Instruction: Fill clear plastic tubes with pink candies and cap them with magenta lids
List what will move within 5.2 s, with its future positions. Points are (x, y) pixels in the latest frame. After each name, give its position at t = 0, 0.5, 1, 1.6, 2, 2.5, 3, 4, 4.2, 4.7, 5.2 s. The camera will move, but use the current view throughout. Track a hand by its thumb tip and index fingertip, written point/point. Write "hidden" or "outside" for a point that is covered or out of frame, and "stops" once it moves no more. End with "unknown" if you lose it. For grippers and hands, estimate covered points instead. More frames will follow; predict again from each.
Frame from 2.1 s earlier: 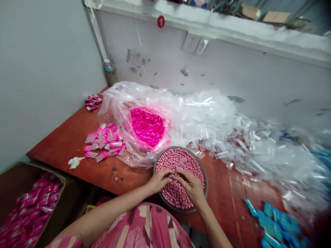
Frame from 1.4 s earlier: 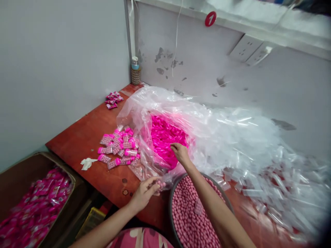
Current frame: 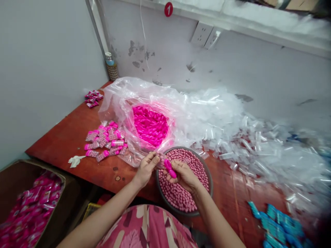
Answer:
clear tube of pink candies: (160, 161) (173, 164) (173, 165) (172, 172) (164, 164) (156, 177) (144, 182) (122, 150) (119, 144) stops
magenta lid: (170, 168) (183, 166) (180, 163) (178, 174) (173, 166) (156, 175) (149, 180) hidden hidden hidden hidden
clear tube of pink candies: hidden hidden hidden hidden hidden hidden (183, 170) (183, 170) (185, 175) (181, 180) (135, 153)
left hand: (160, 158)/(162, 156) (175, 169)/(179, 164) (175, 168)/(178, 162) (175, 174)/(180, 171) (166, 167)/(171, 161) (153, 174)/(159, 171) (146, 181)/(152, 177) unknown
right hand: (172, 163)/(168, 167) (187, 171)/(183, 161) (185, 167)/(182, 158) (181, 180)/(176, 170) (184, 174)/(181, 164) (157, 170)/(154, 167) (150, 178)/(151, 171) (182, 172)/(188, 167) (184, 173)/(186, 170) (186, 179)/(185, 170) (148, 130)/(146, 129)

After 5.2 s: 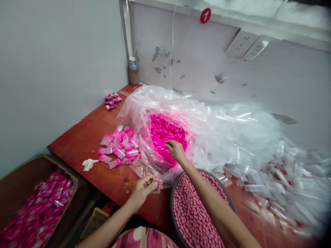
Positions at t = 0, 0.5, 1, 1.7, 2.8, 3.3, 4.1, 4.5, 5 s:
clear tube of pink candies: (157, 183) (141, 159) (177, 190) (209, 241) (201, 237) (141, 156) hidden hidden hidden
magenta lid: hidden (161, 140) (186, 188) (202, 211) (196, 215) (143, 153) hidden hidden hidden
clear tube of pink candies: hidden hidden hidden hidden hidden (195, 195) (221, 220) (212, 221) (158, 178)
left hand: (157, 183)/(160, 180) (143, 163)/(146, 158) (174, 179)/(174, 177) (201, 217)/(205, 211) (191, 213)/(197, 208) (141, 159)/(139, 151) (213, 223)/(213, 207) (203, 218)/(206, 214) (158, 178)/(162, 174)
right hand: (167, 145)/(164, 143) (159, 140)/(159, 136) (186, 197)/(185, 183) (206, 220)/(199, 204) (202, 214)/(190, 200) (192, 194)/(190, 185) (218, 219)/(212, 212) (216, 214)/(211, 200) (175, 141)/(174, 140)

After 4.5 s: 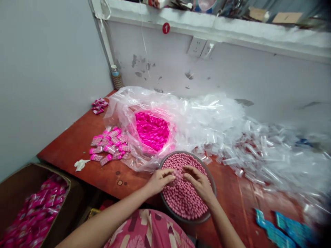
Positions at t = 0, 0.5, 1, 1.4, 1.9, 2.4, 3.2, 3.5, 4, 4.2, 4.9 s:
clear tube of pink candies: (178, 175) (141, 158) (137, 152) (139, 149) (155, 162) (158, 163) (152, 166) (136, 158) (127, 148) (123, 147) (123, 147)
magenta lid: hidden hidden (153, 128) (148, 133) (157, 159) (159, 161) (151, 163) (139, 153) hidden hidden hidden
clear tube of pink candies: (187, 167) (187, 167) (187, 167) (187, 167) (187, 167) (187, 167) (187, 167) (187, 167) (187, 167) (189, 170) (185, 179)
left hand: (174, 176)/(178, 175) (139, 157)/(144, 155) (134, 149)/(138, 147) (136, 147)/(139, 144) (153, 162)/(157, 157) (156, 163)/(160, 159) (148, 163)/(153, 158) (134, 153)/(136, 150) (134, 148)/(135, 144) (159, 167)/(162, 161) (185, 181)/(188, 177)
right hand: (185, 173)/(183, 166) (156, 130)/(156, 130) (151, 127)/(154, 126) (148, 133)/(148, 131) (158, 162)/(154, 155) (163, 167)/(160, 158) (153, 160)/(149, 159) (150, 158)/(148, 156) (190, 167)/(190, 167) (191, 169)/(190, 171) (190, 186)/(190, 181)

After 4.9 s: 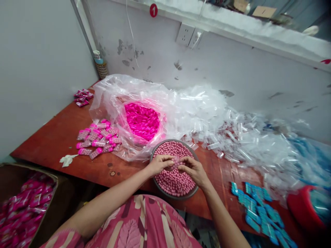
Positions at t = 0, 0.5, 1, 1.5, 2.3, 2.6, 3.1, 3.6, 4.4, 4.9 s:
clear tube of pink candies: (175, 163) (149, 150) (132, 142) (132, 130) (153, 144) (157, 144) (158, 147) (157, 155) (157, 153) (144, 150)
magenta lid: hidden hidden hidden (151, 120) (163, 144) (164, 148) (162, 144) (161, 154) (162, 152) (149, 147)
left hand: (175, 163)/(178, 160) (148, 151)/(152, 150) (131, 142)/(135, 142) (131, 130)/(133, 127) (154, 142)/(157, 140) (157, 143)/(159, 142) (158, 148)/(162, 144) (158, 153)/(163, 152) (156, 152)/(161, 149) (144, 148)/(145, 145)
right hand: (180, 167)/(180, 163) (163, 138)/(163, 137) (154, 119)/(155, 120) (151, 121)/(151, 119) (168, 140)/(164, 134) (167, 143)/(165, 139) (165, 147)/(163, 141) (164, 158)/(161, 153) (165, 149)/(162, 149) (160, 145)/(157, 146)

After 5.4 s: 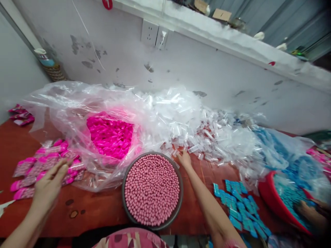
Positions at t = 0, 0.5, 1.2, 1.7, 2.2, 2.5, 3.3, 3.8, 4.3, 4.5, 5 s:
bunch of clear plastic tubes: hidden (171, 144) (181, 170) (176, 189) (166, 184) (160, 183) (156, 179) (158, 177) (164, 193) (160, 198) (157, 204)
clear plastic tube: hidden hidden hidden hidden hidden hidden (187, 158) (187, 165) (174, 196) (173, 200) (167, 201)
left hand: (70, 163)/(68, 159) (120, 178)/(120, 173) (167, 177)/(171, 160) (162, 182)/(159, 180) (170, 192)/(159, 167) (164, 186)/(162, 174) (163, 181)/(158, 170) (165, 179)/(163, 171) (172, 199)/(174, 185) (170, 206)/(173, 185) (157, 190)/(162, 178)
right hand: (177, 153)/(179, 150) (166, 146)/(172, 143) (180, 172)/(178, 158) (177, 184)/(172, 173) (170, 186)/(172, 172) (171, 181)/(168, 169) (183, 167)/(181, 160) (184, 171)/(185, 164) (171, 208)/(175, 194) (168, 214)/(172, 192) (158, 221)/(162, 198)

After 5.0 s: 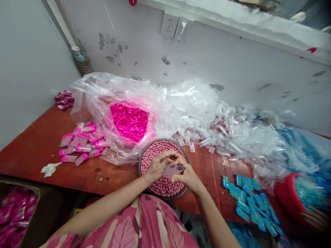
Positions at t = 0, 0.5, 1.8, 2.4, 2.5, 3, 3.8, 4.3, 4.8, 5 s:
bunch of clear plastic tubes: (171, 170) (169, 165) (167, 161) (164, 161) (162, 161) (163, 157) (167, 156) (165, 160) (168, 158) (168, 157)
clear plastic tube: (178, 169) (172, 165) hidden hidden hidden hidden hidden hidden hidden hidden
left hand: (171, 159)/(176, 152) (167, 154)/(174, 148) (169, 158)/(169, 150) (158, 163)/(161, 160) (160, 164)/(161, 161) (161, 160)/(163, 157) (165, 157)/(168, 157) (164, 160)/(167, 160) (165, 159)/(168, 159) (166, 157)/(170, 157)
right hand: (171, 181)/(174, 168) (163, 171)/(165, 153) unknown

